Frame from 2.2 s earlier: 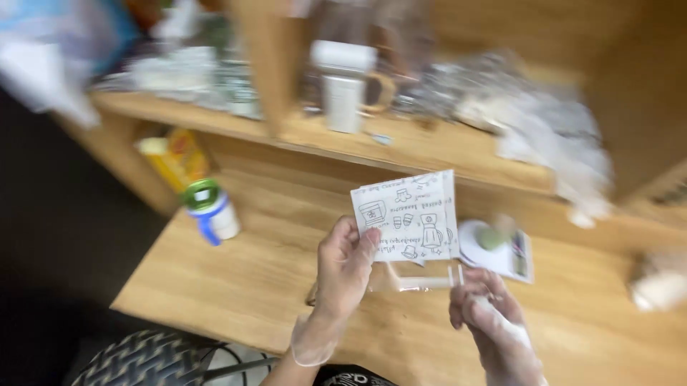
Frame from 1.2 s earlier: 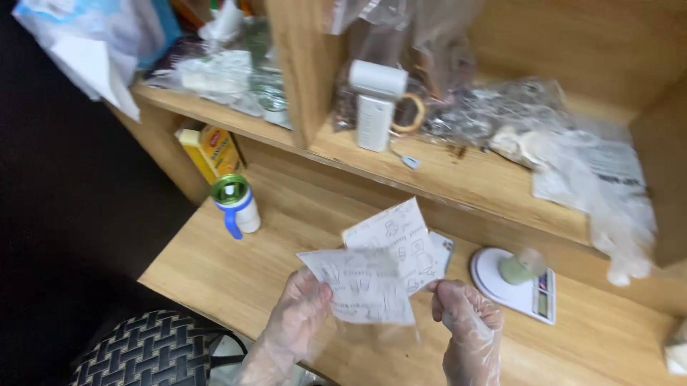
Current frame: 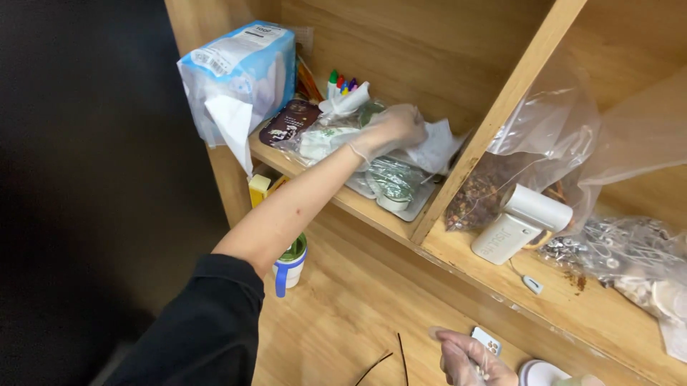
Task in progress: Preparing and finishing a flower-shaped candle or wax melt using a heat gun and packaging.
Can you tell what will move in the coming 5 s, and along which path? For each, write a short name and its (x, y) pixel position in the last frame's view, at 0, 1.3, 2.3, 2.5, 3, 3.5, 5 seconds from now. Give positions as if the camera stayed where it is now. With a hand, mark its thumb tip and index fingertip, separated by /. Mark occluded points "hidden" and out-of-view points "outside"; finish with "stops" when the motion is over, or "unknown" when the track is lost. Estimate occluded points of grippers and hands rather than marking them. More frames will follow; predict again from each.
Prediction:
left hand: (433, 116)/(434, 120) outside outside unknown
right hand: (450, 349)/(446, 339) outside outside unknown

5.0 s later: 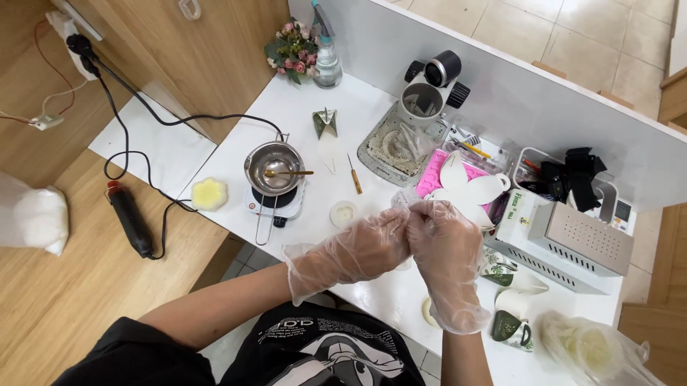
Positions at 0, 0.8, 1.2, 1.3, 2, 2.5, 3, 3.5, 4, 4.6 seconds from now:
clear plastic bag with printed doodles: (406, 204) (410, 168) (421, 197) (417, 195) (381, 173) (394, 200) (402, 193) (390, 182) (375, 173) (368, 169)
small round white wax piece: hidden (479, 218) (471, 221) (469, 222) (456, 227) hidden hidden hidden hidden hidden
left hand: (399, 248)/(405, 227) (414, 212)/(445, 172) (426, 242)/(450, 208) (428, 243)/(447, 207) (400, 219)/(410, 175) (405, 243)/(412, 212) (353, 168)/(393, 161) (371, 156)/(385, 131) (374, 168)/(371, 124) (361, 166)/(375, 114)
right hand: (411, 216)/(415, 210) (431, 193)/(449, 180) (463, 204)/(460, 183) (463, 200)/(455, 172) (429, 207)/(448, 180) (428, 200)/(430, 192) (457, 213)/(461, 199) (426, 209)/(440, 201) (419, 214)/(431, 220) (385, 233)/(378, 202)

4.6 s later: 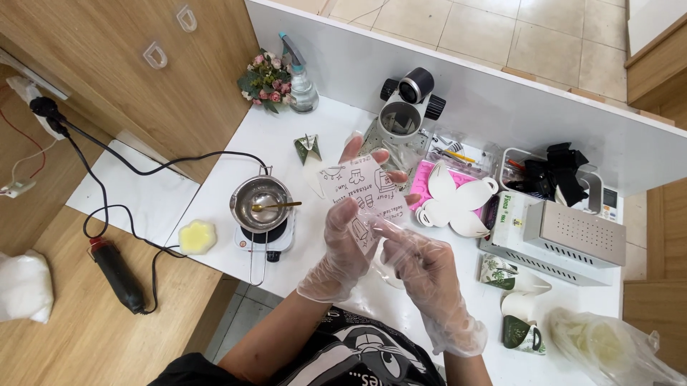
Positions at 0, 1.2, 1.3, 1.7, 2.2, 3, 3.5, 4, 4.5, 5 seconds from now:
clear plastic bag with printed doodles: (362, 196) (374, 199) (375, 200) (373, 197) (382, 211) (391, 219) (371, 233) (393, 241) (392, 228) (397, 239)
small round white wax piece: hidden hidden hidden hidden (428, 262) (419, 266) (414, 269) (423, 272) (465, 231) (416, 215)
left hand: (356, 201)/(361, 140) (363, 191)/(366, 153) (361, 187)/(371, 158) (355, 182)/(362, 148) (350, 190)/(356, 158) (359, 195)/(383, 175) (363, 224)/(374, 169) (379, 298)/(413, 238) (402, 271)/(407, 219) (399, 291)/(418, 236)
right hand: (388, 256)/(376, 225) (391, 247)/(386, 223) (390, 244)/(388, 223) (395, 255)/(390, 223) (424, 237)/(410, 246) (410, 279)/(395, 207) (383, 287)/(377, 231) (393, 295)/(379, 245) (455, 237)/(453, 213) (414, 237)/(418, 202)

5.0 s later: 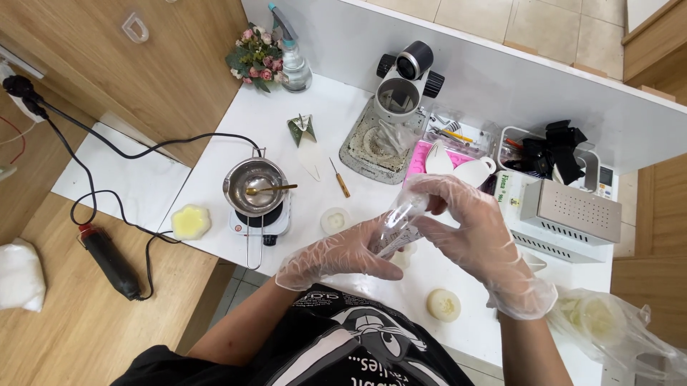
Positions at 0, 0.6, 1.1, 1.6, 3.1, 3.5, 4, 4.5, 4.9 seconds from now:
clear plastic bag with printed doodles: (397, 225) (400, 213) (397, 224) (389, 187) (402, 211) (401, 213) (405, 229) (412, 243) (409, 247)
small round white wax piece: (416, 200) (393, 223) (385, 237) (380, 208) (401, 231) (395, 236) (393, 250) hidden hidden
left hand: (400, 278)/(418, 221) (405, 259)/(414, 213) (409, 259)/(410, 219) (418, 228)/(396, 182) (395, 203)/(403, 212) (388, 200)/(400, 206) (396, 209)/(403, 210) (406, 218)/(410, 222) (404, 222)/(402, 221)
right hand: (415, 223)/(419, 187) (409, 233)/(415, 214) (392, 246)/(388, 228) (428, 221)/(424, 199) (418, 217)/(424, 219) (417, 221)/(417, 209) (424, 221)/(428, 201) (426, 212)/(416, 205) (405, 231)/(411, 229)

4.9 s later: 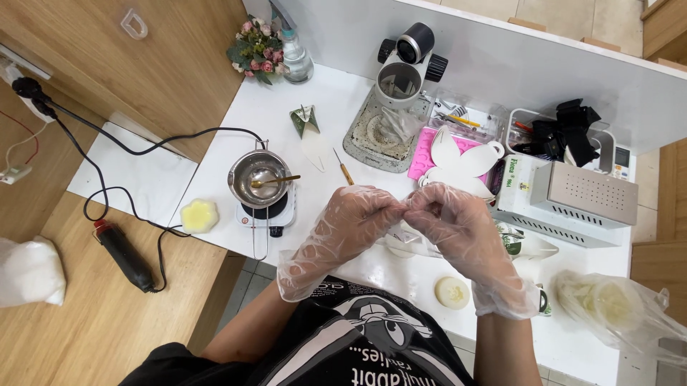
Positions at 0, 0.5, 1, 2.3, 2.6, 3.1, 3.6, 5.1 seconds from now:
clear plastic bag with printed doodles: (411, 234) (378, 211) (402, 230) (389, 213) (364, 200) (363, 203) (385, 202) (414, 191)
small round white wax piece: hidden hidden hidden hidden (355, 212) (357, 212) (390, 218) hidden
left hand: (405, 208)/(403, 207) (375, 192)/(377, 198) (393, 205)/(390, 211) (376, 193)/(376, 210) (344, 169)/(354, 184) (344, 167)/(354, 179) (367, 167)/(384, 182) (384, 184)/(388, 163)
right hand: (408, 217)/(413, 216) (476, 189)/(477, 188) (408, 205)/(397, 198) (459, 187)/(453, 189) (500, 189)/(494, 194) (465, 236)/(471, 224) (407, 203)/(409, 186) (443, 198)/(453, 175)

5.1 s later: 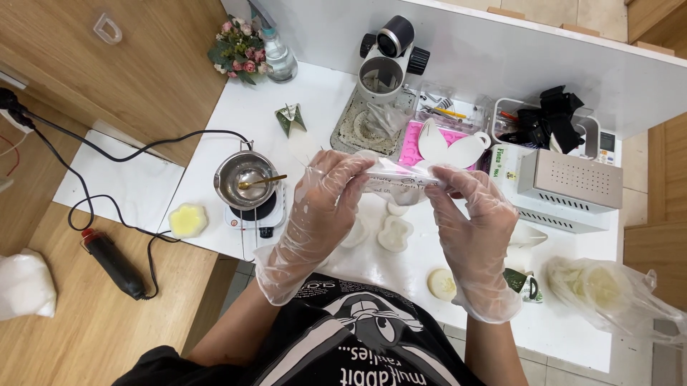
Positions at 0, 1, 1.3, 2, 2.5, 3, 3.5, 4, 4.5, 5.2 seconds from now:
clear plastic bag with printed doodles: (397, 182) (391, 199) (394, 206) (390, 221) (394, 210) (383, 214) (359, 222) (335, 237) (302, 210) (264, 169)
small round white wax piece: hidden (406, 215) (410, 220) (405, 226) (411, 220) (397, 227) (372, 236) (351, 244) (310, 226) (274, 189)
left hand: (367, 177)/(370, 156) (363, 154)/(370, 170) (373, 164)/(377, 176) (392, 191)/(388, 182) (383, 195)/(384, 193) (376, 187)/(374, 194) (348, 210)/(355, 217) (302, 223)/(325, 229) (273, 192)/(291, 199) (251, 193)/(263, 187)
right hand: (427, 188)/(435, 164) (435, 175)/(442, 177) (428, 177)/(430, 157) (409, 197)/(410, 193) (423, 191)/(422, 188) (414, 209)/(414, 215) (395, 204)/(392, 209) (358, 218)/(354, 219) (309, 227)/(307, 209) (267, 216)/(270, 202)

